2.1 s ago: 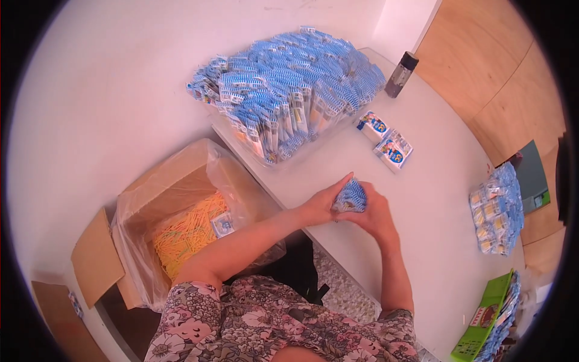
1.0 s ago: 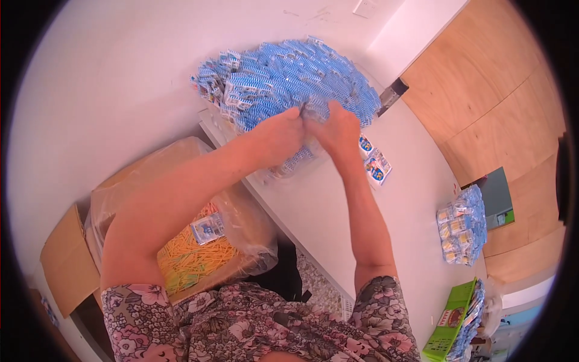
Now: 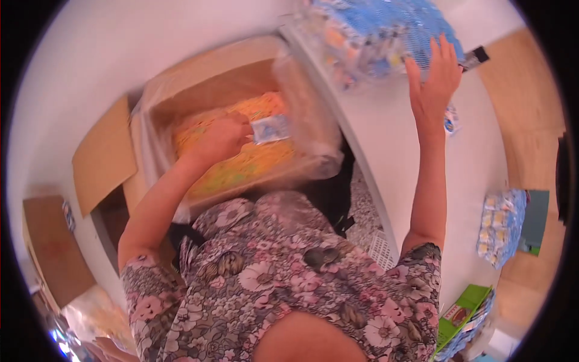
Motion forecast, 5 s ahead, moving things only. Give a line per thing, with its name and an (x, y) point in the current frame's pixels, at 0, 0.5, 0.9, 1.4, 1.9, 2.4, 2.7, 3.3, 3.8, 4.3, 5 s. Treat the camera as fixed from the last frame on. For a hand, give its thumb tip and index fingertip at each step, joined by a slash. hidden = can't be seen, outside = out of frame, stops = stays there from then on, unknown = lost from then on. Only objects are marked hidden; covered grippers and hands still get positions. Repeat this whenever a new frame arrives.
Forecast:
small blue-and-white plastic bag: (270, 129) (270, 129) (268, 126) (243, 114) (197, 92) (203, 83) (206, 78) (188, 84) (222, 124) (244, 135) (232, 133)
bunch of yellow plastic sticks: hidden hidden hidden hidden hidden hidden hidden (243, 123) (249, 99) (261, 115) (239, 118)
left hand: (249, 142)/(250, 136) (267, 135)/(266, 122) (268, 124)/(269, 117) (261, 117)/(267, 110) (213, 102)/(214, 100) (223, 94)/(224, 94) (225, 94)/(225, 94) (211, 101)/(212, 102) (241, 138)/(241, 135) (261, 142)/(263, 139) (249, 134)/(249, 134)
right hand: (406, 62)/(425, 45) (307, 139)/(305, 132) (312, 138)/(309, 128) (268, 107)/(274, 107) (243, 154)/(247, 153) (251, 185)/(251, 185) (252, 184)/(254, 182) (238, 124)/(236, 130) (239, 102)/(235, 107) (243, 119)/(244, 99) (251, 104)/(251, 109)

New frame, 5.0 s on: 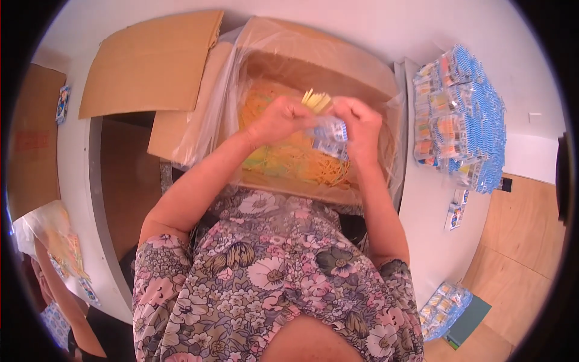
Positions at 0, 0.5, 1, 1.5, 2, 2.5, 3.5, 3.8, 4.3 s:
small blue-and-white plastic bag: (327, 132) (322, 105) (325, 99) (315, 124) (316, 132) (314, 126) (311, 114) (304, 113) (313, 119)
bunch of yellow plastic sticks: (316, 102) (299, 77) (304, 74) (310, 98) (305, 109) (305, 110) (332, 144) (324, 166) (342, 129)
left hand: (315, 124)/(314, 123) (304, 103)/(305, 97) (308, 95)/(307, 94) (305, 120)/(305, 118) (304, 127)/(306, 123) (303, 127)/(304, 123) (305, 118)/(311, 119) (298, 113)/(304, 112) (300, 123)/(301, 120)
right hand: (339, 101)/(334, 103) (314, 98)/(310, 100) (298, 151)/(300, 151) (318, 112)/(315, 112) (303, 93)/(317, 98) (303, 92)/(314, 102) (321, 131)/(317, 124) (319, 151)/(325, 152) (334, 101)/(342, 114)

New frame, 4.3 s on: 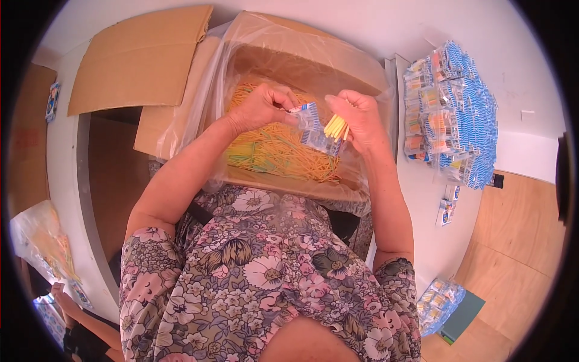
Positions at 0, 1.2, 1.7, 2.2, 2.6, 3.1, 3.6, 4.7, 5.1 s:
small blue-and-white plastic bag: (307, 118) (304, 116) (306, 135) (311, 126) (308, 126) (303, 115) (401, 194) (440, 201) (440, 201)
small blue-and-white plastic bag: (320, 141) (320, 141) (320, 141) (320, 141) (320, 141) (320, 141) (320, 141) (318, 125) (306, 112)
stack of empty blue-and-white bags: (320, 142) (320, 142) (320, 142) (320, 142) (320, 142) (320, 142) (320, 142) (308, 135) (315, 136)
bunch of yellow plastic sticks: (337, 126) (327, 109) (310, 113) (332, 111) (328, 117) (298, 117) (398, 197) (440, 202) (440, 202)
left hand: (294, 121)/(295, 118) (291, 124)/(295, 120) (293, 145)/(298, 140) (296, 132)/(300, 128) (295, 128)/(302, 122) (295, 118)/(300, 117) (270, 119)/(273, 113) (300, 128)/(305, 120) (298, 118)/(305, 113)
right hand: (329, 98)/(337, 111) (325, 87)/(335, 99) (296, 109)/(307, 112) (321, 98)/(328, 104) (322, 97)/(329, 106) (320, 102)/(323, 105) (412, 190)/(422, 177) (381, 181)/(390, 174) (321, 131)/(322, 121)

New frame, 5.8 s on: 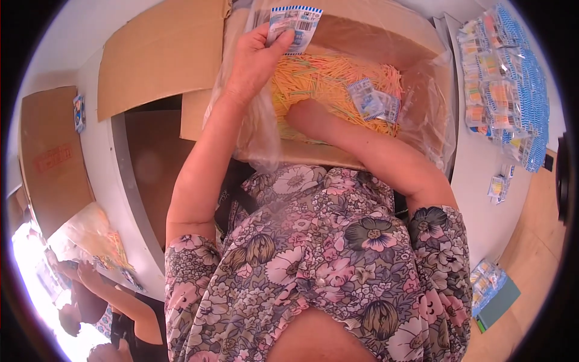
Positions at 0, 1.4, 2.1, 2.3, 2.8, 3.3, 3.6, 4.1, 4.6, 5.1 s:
small blue-and-white plastic bag: (294, 29) (304, 54) (369, 107) (366, 106) (364, 114) (350, 105) (356, 97) (362, 98) (363, 99) (373, 101)
bunch of yellow plastic sticks: hidden (325, 40) (368, 79) (366, 76) (372, 81) (376, 143) (383, 121) (380, 138) (389, 85) (369, 110)
left hand: (291, 33)/(297, 28) (301, 59)/(307, 55) (359, 110)/(367, 107) (360, 112)/(369, 107) (358, 108)/(366, 104) (353, 89)/(354, 88) (351, 84)/(356, 83) (347, 89)/(351, 84) (348, 94)/(355, 89) (344, 101)/(346, 96)
right hand: (299, 122)/(298, 122) (314, 42)/(306, 46) (360, 73)/(348, 46) (360, 73)/(354, 43) (354, 73)/(366, 76) (368, 137)/(370, 130) (371, 106)/(366, 103) (372, 126)/(380, 126) (378, 64)/(388, 76) (384, 113)/(392, 97)

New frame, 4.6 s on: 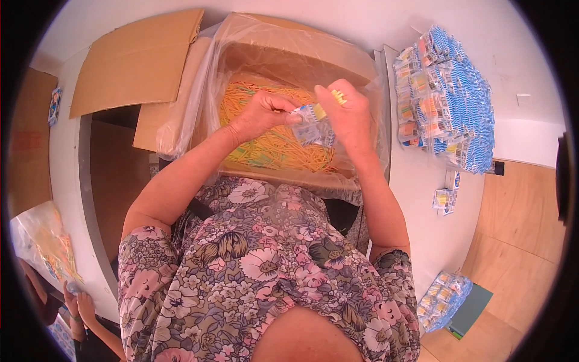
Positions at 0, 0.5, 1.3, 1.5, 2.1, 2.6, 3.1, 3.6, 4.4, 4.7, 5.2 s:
small blue-and-white plastic bag: (308, 121) (311, 122) (437, 195) stops
small blue-and-white plastic bag: hidden hidden (293, 128) (295, 124) (309, 112) (283, 108) (285, 80) (278, 83) (260, 73) (256, 72) (248, 75)
bunch of yellow plastic sticks: (328, 104) (307, 130) (436, 194) (441, 197) stops
bunch of yellow-orange plastic sticks: hidden hidden hidden hidden hidden hidden hidden hidden hidden (244, 117) (268, 85)
left hand: (296, 119)/(301, 115) (292, 127)/(294, 124) (286, 124)/(294, 114) (286, 124)/(289, 117) (301, 110)/(307, 110) (276, 107)/(279, 104) (287, 88)/(292, 86) (269, 89)/(268, 89) (250, 77)/(249, 78) (247, 77)/(248, 78) (241, 78)/(243, 79)
right hand: (321, 90)/(329, 101) (325, 133)/(333, 120) (442, 197)/(451, 197) (434, 195)/(441, 191) (325, 115)/(326, 119) (297, 107)/(300, 94) (303, 91)/(305, 88) (293, 78)/(290, 84) (259, 138)/(259, 136) (257, 128)/(258, 130) (256, 80)/(252, 85)

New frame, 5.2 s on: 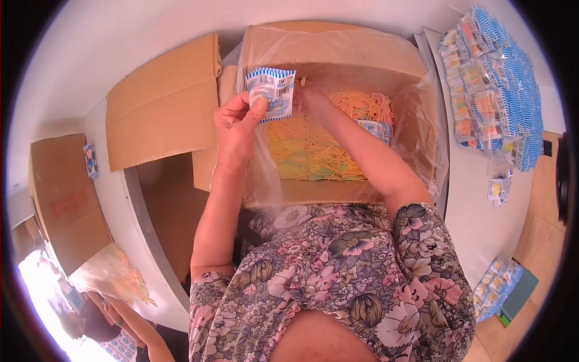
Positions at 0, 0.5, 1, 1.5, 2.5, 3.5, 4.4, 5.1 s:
small blue-and-white plastic bag: (271, 94) (297, 120) (358, 150) (370, 156) (358, 138) (362, 133) (491, 189) (492, 192)
bunch of yellow-orange plastic sticks: (302, 83) (328, 89) (363, 115) (357, 128) (393, 163) (369, 125) (489, 192) hidden
left hand: (264, 100)/(267, 99) (286, 116)/(291, 113) (349, 150)/(356, 146) (355, 149)/(357, 144) (349, 135)/(356, 133) (350, 137)/(354, 134) (305, 132)/(312, 122) (345, 119)/(348, 106)
right hand: (287, 81)/(285, 86) (318, 73)/(312, 92) (341, 114)/(343, 89) (356, 114)/(359, 108) (381, 148)/(385, 148) (367, 114)/(376, 117) (498, 194)/(506, 185) (482, 192)/(485, 184)

